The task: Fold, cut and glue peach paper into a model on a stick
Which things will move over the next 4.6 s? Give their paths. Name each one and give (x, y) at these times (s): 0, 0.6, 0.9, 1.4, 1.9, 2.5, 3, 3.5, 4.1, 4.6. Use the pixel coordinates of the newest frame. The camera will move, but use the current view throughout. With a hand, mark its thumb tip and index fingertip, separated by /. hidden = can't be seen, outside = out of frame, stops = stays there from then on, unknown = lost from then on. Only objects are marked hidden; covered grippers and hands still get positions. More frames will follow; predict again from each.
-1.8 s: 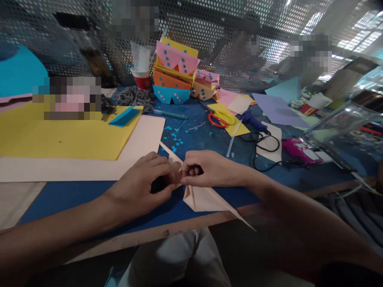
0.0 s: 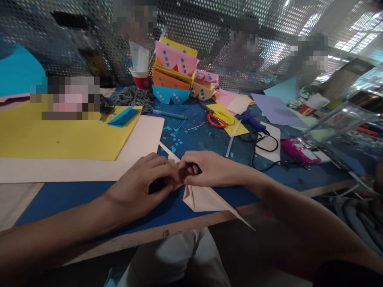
folded peach paper glasses: (193, 188) (193, 189) (193, 190) (193, 188) (192, 187) (190, 184) (191, 182) (192, 182) (191, 171) (162, 121)
left hand: (174, 180)/(177, 187) (166, 194)/(181, 188) (170, 204)/(180, 190) (164, 208)/(180, 189) (169, 217)/(180, 189) (152, 188)/(170, 189) (154, 189)/(178, 185) (156, 187)/(177, 185) (154, 171)/(164, 160) (158, 161)/(162, 139)
right hand: (187, 180)/(184, 178) (188, 179)/(183, 178) (188, 179)/(182, 178) (189, 178)/(182, 178) (186, 179)/(182, 176) (184, 170)/(183, 167) (183, 167)/(190, 166) (185, 166)/(193, 165) (189, 149)/(185, 149) (177, 114)/(176, 114)

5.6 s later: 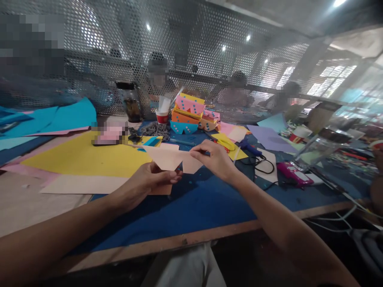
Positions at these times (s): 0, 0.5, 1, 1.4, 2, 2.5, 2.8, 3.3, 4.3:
folded peach paper glasses: (180, 158) (178, 161) (178, 160) (180, 157) (185, 150) (184, 149) (183, 149) (180, 151) (190, 170)
left hand: (180, 173)/(179, 169) (178, 172)/(177, 171) (178, 170)/(178, 171) (179, 169)/(176, 172) (178, 168)/(177, 165) (170, 159)/(169, 160) (171, 159)/(168, 157) (170, 162)/(173, 157) (173, 164)/(174, 170)
right hand: (192, 152)/(189, 155) (190, 154)/(188, 157) (191, 153)/(190, 157) (193, 151)/(192, 155) (198, 146)/(197, 150) (199, 145)/(198, 149) (198, 146)/(197, 150) (196, 151)/(190, 150) (190, 156)/(188, 149)

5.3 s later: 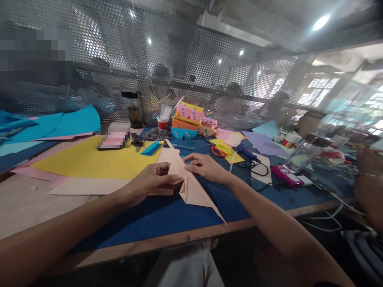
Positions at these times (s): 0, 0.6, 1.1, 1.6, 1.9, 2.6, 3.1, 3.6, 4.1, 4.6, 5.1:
folded peach paper glasses: (186, 176) (181, 181) (196, 179) (198, 193) (195, 191) (198, 195) stops
teal pen: hidden hidden (183, 147) (183, 147) (183, 147) (183, 147) (183, 147) (180, 147) (182, 164) (185, 170) (189, 165)
left hand: (182, 176)/(178, 175) (172, 161)/(168, 164) (169, 157)/(171, 162) (181, 186)/(180, 184) (179, 186)/(178, 186) (183, 192)/(181, 191) (184, 190)/(182, 191) (182, 186)/(182, 190) (173, 164)/(173, 159) (176, 170)/(177, 172) (179, 166)/(179, 170)
right hand: (181, 169)/(182, 165) (179, 180)/(176, 174) (199, 177)/(199, 179) (199, 186)/(197, 187) (196, 183)/(193, 183) (199, 186)/(200, 187) (192, 167)/(193, 169) (180, 148)/(182, 143) (190, 166)/(188, 164) (185, 173)/(186, 172) (188, 170)/(191, 167)

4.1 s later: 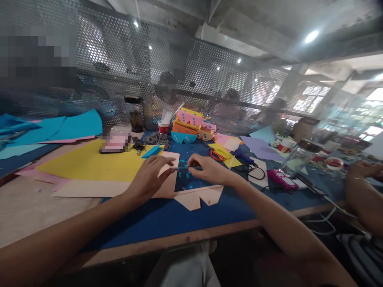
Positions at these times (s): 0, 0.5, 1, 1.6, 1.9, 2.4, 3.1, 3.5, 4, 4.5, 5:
folded peach paper glasses: (199, 195) (199, 195) (199, 195) (199, 195) (199, 195) (199, 195) (198, 194) (198, 195) (196, 187) (185, 153) (193, 166)
teal pen: (183, 168) (185, 174) (189, 169) (197, 166) (197, 169) (208, 163) (221, 155) (223, 156) (243, 148) (226, 155) (226, 159)
left hand: (174, 168)/(174, 163) (177, 173)/(177, 176) (180, 169)/(179, 174) (190, 166)/(188, 169) (181, 164)/(178, 170) (180, 147)/(179, 146) (201, 186)/(199, 186) (202, 190)/(201, 190) (201, 179)/(200, 180) (180, 155)/(177, 157) (193, 192)/(189, 193)
right hand: (190, 169)/(188, 168) (185, 177)/(186, 176) (189, 174)/(191, 171) (193, 171)/(195, 170) (199, 171)/(204, 170) (216, 159)/(208, 155) (215, 154)/(216, 150) (218, 154)/(218, 150) (238, 141)/(239, 139) (214, 156)/(213, 152) (214, 170)/(213, 160)

